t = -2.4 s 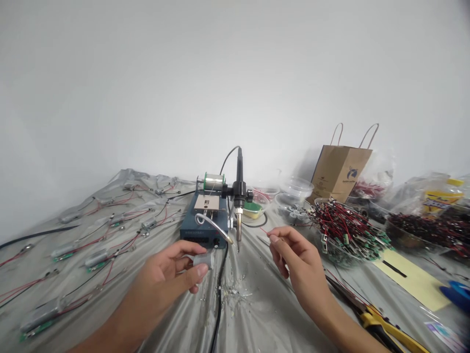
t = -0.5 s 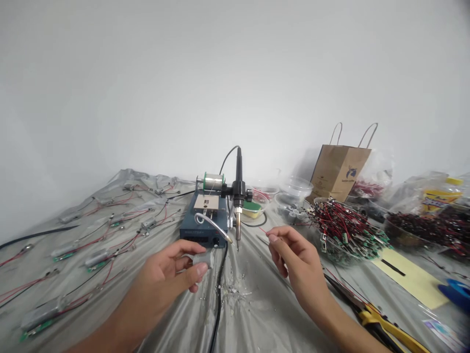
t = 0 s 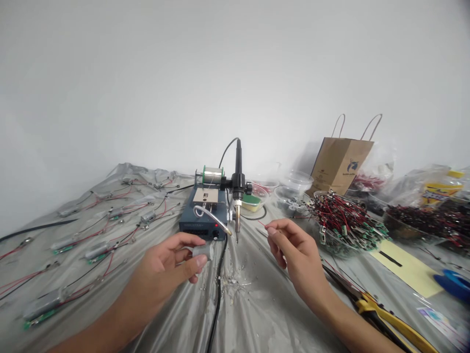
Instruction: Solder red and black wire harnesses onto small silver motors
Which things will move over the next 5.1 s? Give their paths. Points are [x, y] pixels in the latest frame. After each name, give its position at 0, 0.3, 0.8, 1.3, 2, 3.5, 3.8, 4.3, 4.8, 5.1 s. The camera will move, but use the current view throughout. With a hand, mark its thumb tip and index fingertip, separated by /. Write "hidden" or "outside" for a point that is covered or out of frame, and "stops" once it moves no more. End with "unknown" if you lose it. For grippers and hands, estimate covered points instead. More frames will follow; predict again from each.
small silver motor: [201, 252] [208, 261] [219, 260] [222, 246] stops
thin red wire: [264, 226] [256, 229] [249, 244] [247, 243] stops
left hand: [207, 252]/[204, 245] [212, 260]/[211, 254] [224, 262]/[222, 251] [228, 249]/[226, 239] [229, 247]/[227, 234] stops
right hand: [268, 226]/[266, 233] [261, 230]/[259, 237] [253, 239]/[255, 249] [251, 242]/[249, 250] stops

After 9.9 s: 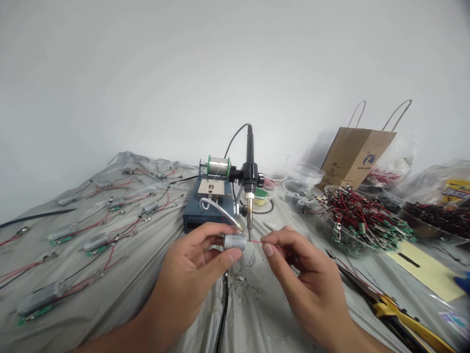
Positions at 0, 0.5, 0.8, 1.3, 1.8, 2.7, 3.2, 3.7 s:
small silver motor: [235, 241] [235, 241] [235, 241] [235, 244] [235, 245] [235, 251] [236, 255] [240, 267]
thin red wire: [258, 242] [257, 242] [257, 242] [257, 244] [257, 245] [256, 250] [257, 252] [262, 263]
left hand: [241, 245]/[236, 231] [241, 247]/[236, 232] [240, 247]/[237, 232] [240, 248]/[235, 233] [242, 251]/[237, 235] [241, 253]/[236, 240] [241, 256]/[238, 244] [246, 268]/[240, 258]
right hand: [265, 245]/[259, 248] [265, 245]/[259, 248] [265, 246]/[259, 250] [265, 247]/[258, 251] [265, 247]/[259, 251] [267, 251]/[263, 260] [267, 250]/[264, 264] [275, 264]/[273, 275]

